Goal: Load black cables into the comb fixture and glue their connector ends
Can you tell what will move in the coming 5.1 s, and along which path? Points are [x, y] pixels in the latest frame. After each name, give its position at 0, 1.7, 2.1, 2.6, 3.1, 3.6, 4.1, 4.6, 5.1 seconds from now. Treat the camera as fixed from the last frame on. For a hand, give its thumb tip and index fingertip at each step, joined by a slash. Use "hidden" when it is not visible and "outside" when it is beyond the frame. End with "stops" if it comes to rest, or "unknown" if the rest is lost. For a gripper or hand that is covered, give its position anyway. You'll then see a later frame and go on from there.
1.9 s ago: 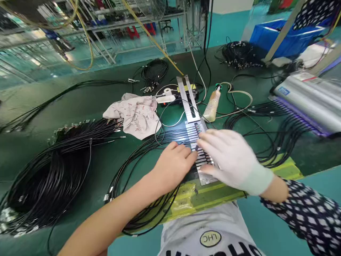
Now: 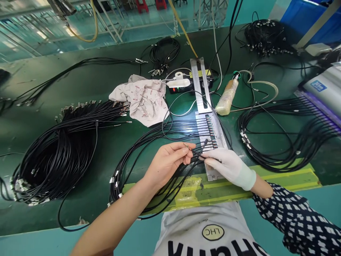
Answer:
bundle of black cables with metal connectors: [149, 171] [156, 177] [154, 176] [151, 173] [161, 169] [162, 170] [167, 168] [161, 171] [163, 166]
single black cable: [194, 149] [249, 113] hidden hidden hidden hidden hidden hidden hidden
left hand: [192, 149]/[194, 151] [147, 149]/[152, 149] [134, 159]/[133, 157] [185, 197]/[178, 193] [184, 142]/[182, 144] [181, 150]/[172, 143] [199, 129]/[195, 129] [180, 140]/[180, 127] [184, 133]/[180, 130]
right hand: [205, 159]/[201, 160] [311, 82]/[310, 117] [211, 113]/[210, 119] [179, 113]/[181, 127] [228, 125]/[223, 131] [229, 129]/[223, 129] [227, 130]/[221, 131] [226, 129]/[220, 131] [218, 140]/[215, 134]

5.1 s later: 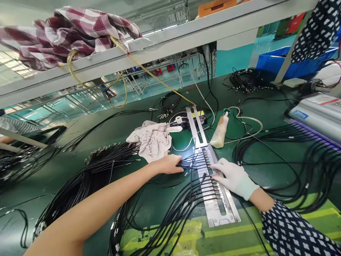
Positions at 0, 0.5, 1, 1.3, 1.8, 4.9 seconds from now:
bundle of black cables with metal connectors: [163, 206] [163, 214] [160, 215] [156, 219] [157, 205] [328, 112]
left hand: [183, 169]/[180, 167] [183, 164]/[177, 169] [179, 165]/[172, 169] [172, 167]/[167, 172] [193, 219]/[188, 196] unknown
right hand: [215, 175]/[212, 168] [216, 174]/[214, 167] [217, 174]/[214, 167] [217, 174]/[214, 166] [217, 174]/[214, 166] [296, 104]/[309, 120]

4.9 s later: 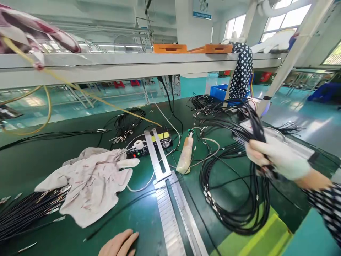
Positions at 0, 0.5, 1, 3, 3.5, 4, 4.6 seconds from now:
bundle of black cables with metal connectors: [258, 142] [233, 150] [215, 155] hidden hidden hidden hidden

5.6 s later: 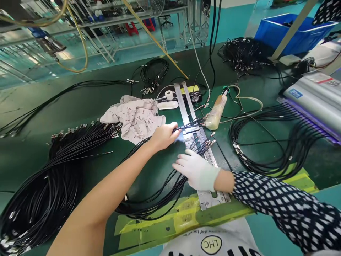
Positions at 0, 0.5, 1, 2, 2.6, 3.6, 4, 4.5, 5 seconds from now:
bundle of black cables with metal connectors: [157, 171] [140, 184] [139, 189] [141, 192] stops
left hand: [180, 130]/[175, 133] [180, 159]/[178, 150] [173, 157]/[175, 152] [184, 153]/[183, 153] [186, 138]/[188, 137] [183, 137]/[188, 135] [183, 137]/[188, 135] [182, 139]/[188, 137] [188, 153]/[188, 149]
right hand: [188, 175]/[180, 167] [177, 210]/[174, 191] [207, 133]/[202, 127] [203, 134]/[200, 126] [204, 133]/[200, 125] [204, 133]/[200, 125] [206, 132]/[200, 123] [204, 134]/[199, 123] [202, 137]/[198, 127]

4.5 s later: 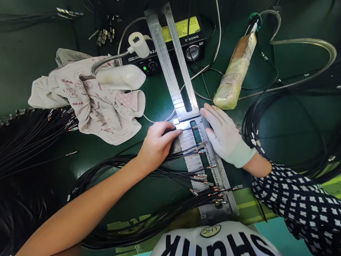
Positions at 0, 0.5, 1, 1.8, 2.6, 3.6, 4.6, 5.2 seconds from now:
left hand: [173, 137]/[182, 132] [183, 161]/[183, 151] [176, 154]/[181, 151] [172, 152]/[183, 146] [179, 156]/[181, 155] [173, 157]/[185, 149] [178, 160]/[189, 153] [184, 194]/[186, 185]
right hand: [209, 129]/[200, 110] [206, 132]/[199, 115] [214, 143]/[215, 119] [212, 141]/[209, 121] [213, 141]/[210, 122] [212, 141]/[208, 123] [212, 140]/[208, 123] [214, 142]/[209, 126]

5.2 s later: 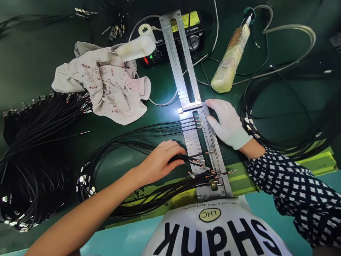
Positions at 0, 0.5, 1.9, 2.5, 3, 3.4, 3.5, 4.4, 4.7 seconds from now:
left hand: [183, 161]/[185, 156] [183, 159]/[184, 157] [187, 139]/[196, 129] [184, 159]/[187, 156] [177, 140]/[181, 137] [173, 144]/[185, 137] [173, 143]/[187, 136] [178, 156]/[188, 153] [184, 143]/[194, 138]

